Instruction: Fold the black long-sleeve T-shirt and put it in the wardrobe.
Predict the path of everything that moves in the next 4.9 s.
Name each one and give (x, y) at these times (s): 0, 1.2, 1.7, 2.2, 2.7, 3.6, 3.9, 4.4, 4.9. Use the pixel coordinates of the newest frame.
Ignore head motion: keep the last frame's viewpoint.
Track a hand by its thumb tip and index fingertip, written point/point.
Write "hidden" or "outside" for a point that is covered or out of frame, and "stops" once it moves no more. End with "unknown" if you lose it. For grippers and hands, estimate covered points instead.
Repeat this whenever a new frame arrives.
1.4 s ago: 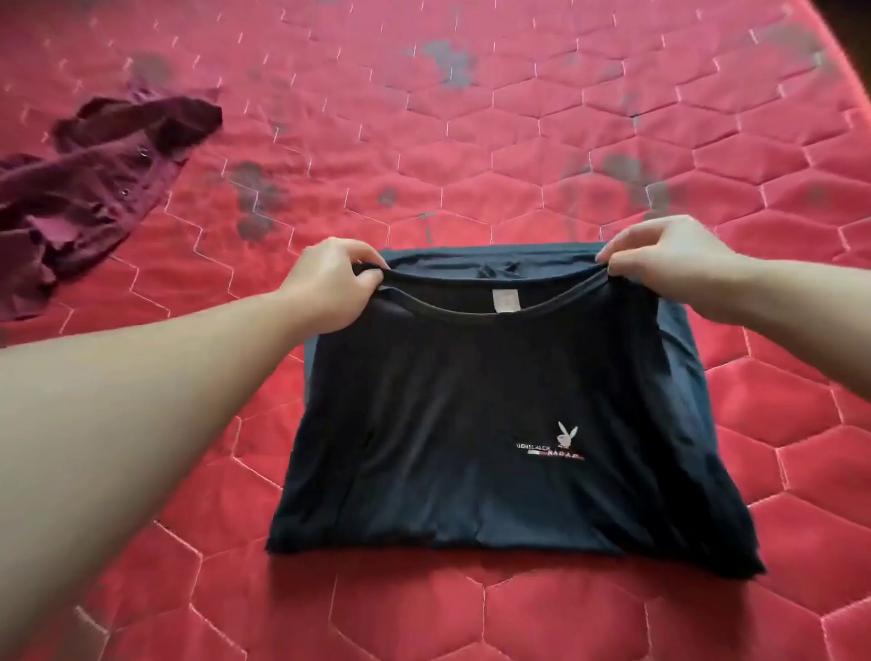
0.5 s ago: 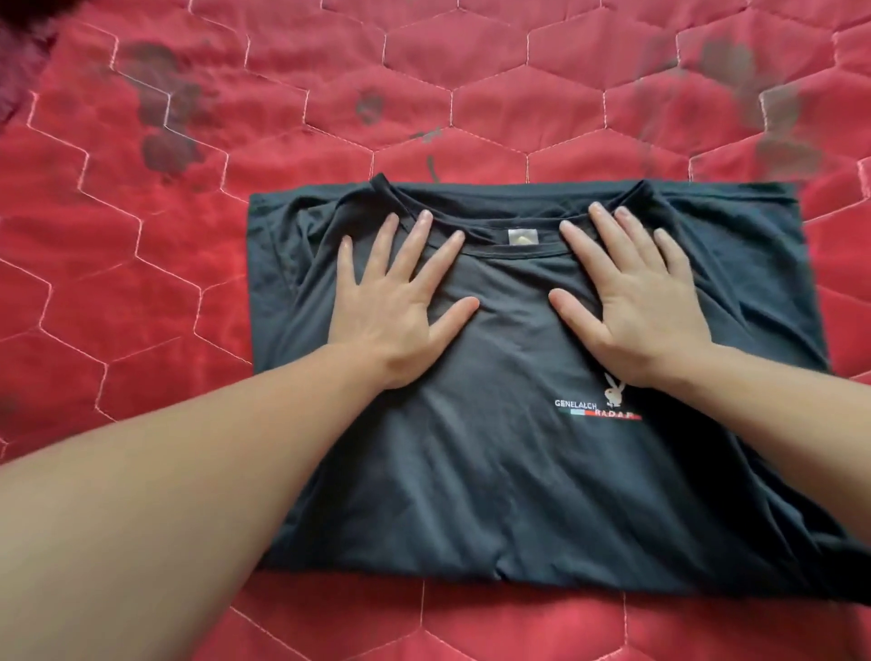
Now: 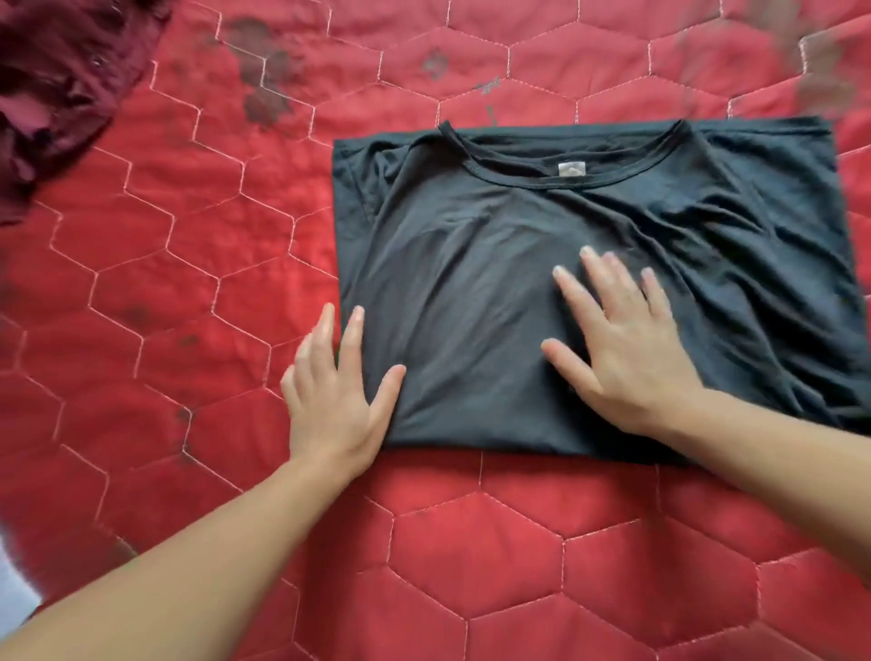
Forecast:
black long-sleeve T-shirt: (585, 293) (749, 284) (735, 300) (690, 344) (689, 297) (668, 368) (652, 494) (660, 398) (650, 389)
left hand: (397, 366)/(356, 313) outside (666, 375)/(622, 337) (545, 402)/(554, 373) (612, 335)/(630, 279) (546, 447)/(535, 465) (516, 580)/(509, 564) (557, 313)/(539, 329) (557, 279)/(534, 304)
right hand: (546, 345)/(561, 278) (814, 407)/(811, 407) (823, 392)/outside (707, 469)/(730, 496) (630, 364)/(613, 308) (684, 503)/(701, 505) outside/(675, 654) (841, 426)/(802, 456) (789, 372)/(816, 423)

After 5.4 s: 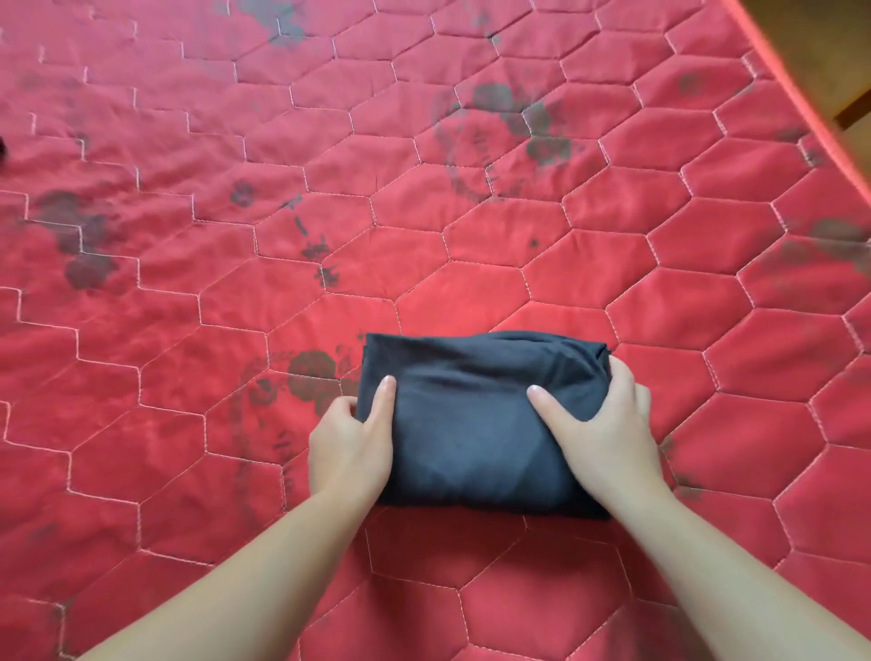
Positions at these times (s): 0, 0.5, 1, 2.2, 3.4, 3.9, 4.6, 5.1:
black long-sleeve T-shirt: (483, 423) (468, 474) (372, 608) hidden hidden hidden hidden hidden
left hand: (383, 374)/(376, 411) (375, 414)/(390, 458) outside/(91, 508) unknown
right hand: (532, 388)/(598, 357) (549, 407)/(538, 430) (714, 256)/(656, 433) unknown

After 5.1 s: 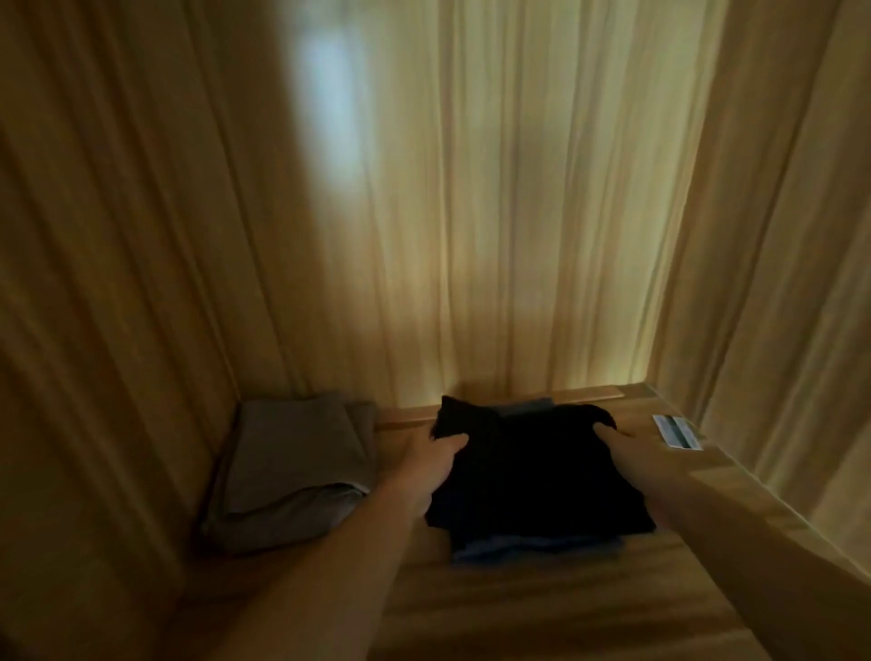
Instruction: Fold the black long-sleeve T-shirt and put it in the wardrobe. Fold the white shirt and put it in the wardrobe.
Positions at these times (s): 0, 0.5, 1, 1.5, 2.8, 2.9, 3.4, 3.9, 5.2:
black long-sleeve T-shirt: (533, 473) (514, 453) (523, 456) (509, 462) hidden hidden hidden hidden hidden
left hand: (465, 431)/(459, 427) (464, 440)/(440, 425) (483, 470)/(453, 429) (582, 542)/(585, 484) unknown
right hand: (595, 415)/(600, 431) (574, 423)/(573, 419) (589, 461)/(603, 437) (776, 613)/(787, 529) unknown

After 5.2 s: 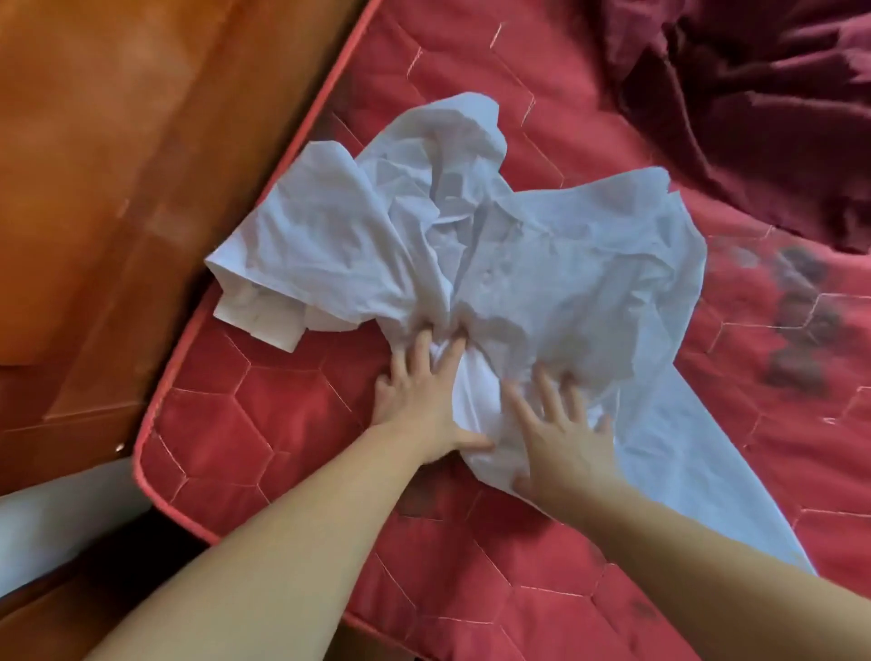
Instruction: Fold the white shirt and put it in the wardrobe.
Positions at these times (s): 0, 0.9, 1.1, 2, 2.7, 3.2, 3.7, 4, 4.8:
white button-up shirt: (524, 307) (855, 509) outside hidden hidden hidden hidden hidden hidden
left hand: (493, 443)/(456, 329) outside outside unknown
right hand: (513, 476)/(507, 378) outside outside unknown

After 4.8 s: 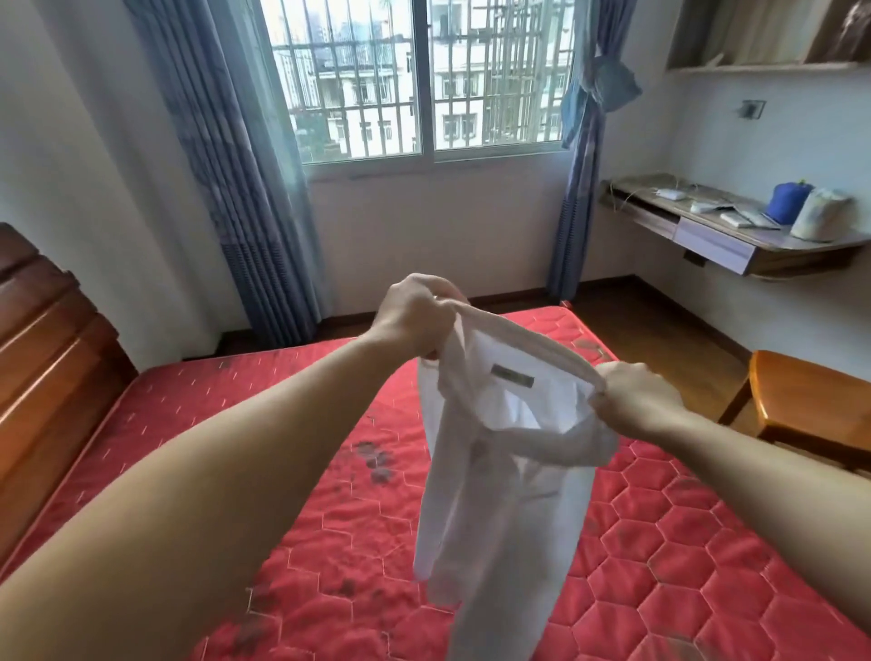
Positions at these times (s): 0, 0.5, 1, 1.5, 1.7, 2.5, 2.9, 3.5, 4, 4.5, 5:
white button-up shirt: (506, 477) (505, 469) (482, 505) (467, 575) (467, 598) outside (563, 560) (452, 366) (473, 357) (505, 556) (502, 568)
left hand: (437, 310)/(469, 310) (411, 379)/(415, 388) (396, 412)/(405, 390) (483, 417)/(478, 423) (532, 446)/(513, 418) (481, 493)/(508, 463) (443, 397)/(476, 372) (330, 235)/(344, 237) (379, 340)/(386, 337) outside (481, 633)/(477, 620)
right hand: (601, 396)/(597, 401) (650, 367)/(611, 372) (613, 348)/(615, 353) (500, 482)/(500, 409) (535, 479)/(507, 433) (859, 411)/outside (751, 413)/(718, 415) (527, 229)/(523, 235) (555, 334)/(555, 337) outside/(580, 652) (540, 635)/(548, 629)

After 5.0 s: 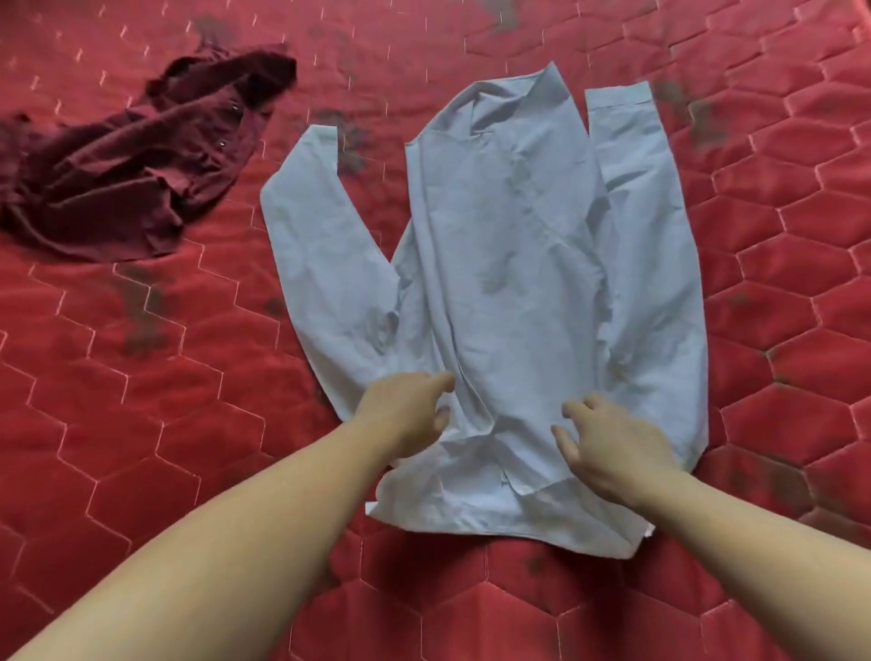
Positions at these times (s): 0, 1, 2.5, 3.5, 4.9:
white button-up shirt: (510, 320) (488, 246) (470, 231) (477, 244) (499, 207)
left hand: (451, 401)/(451, 382) (445, 264)/(440, 238) (370, 218)/(372, 198) (343, 200)/(346, 181) (487, 187)/(470, 169)
right hand: (548, 422)/(563, 414) (494, 249)/(503, 225) (413, 139)/(430, 142) (445, 193)/(450, 166) (593, 105)/(593, 106)

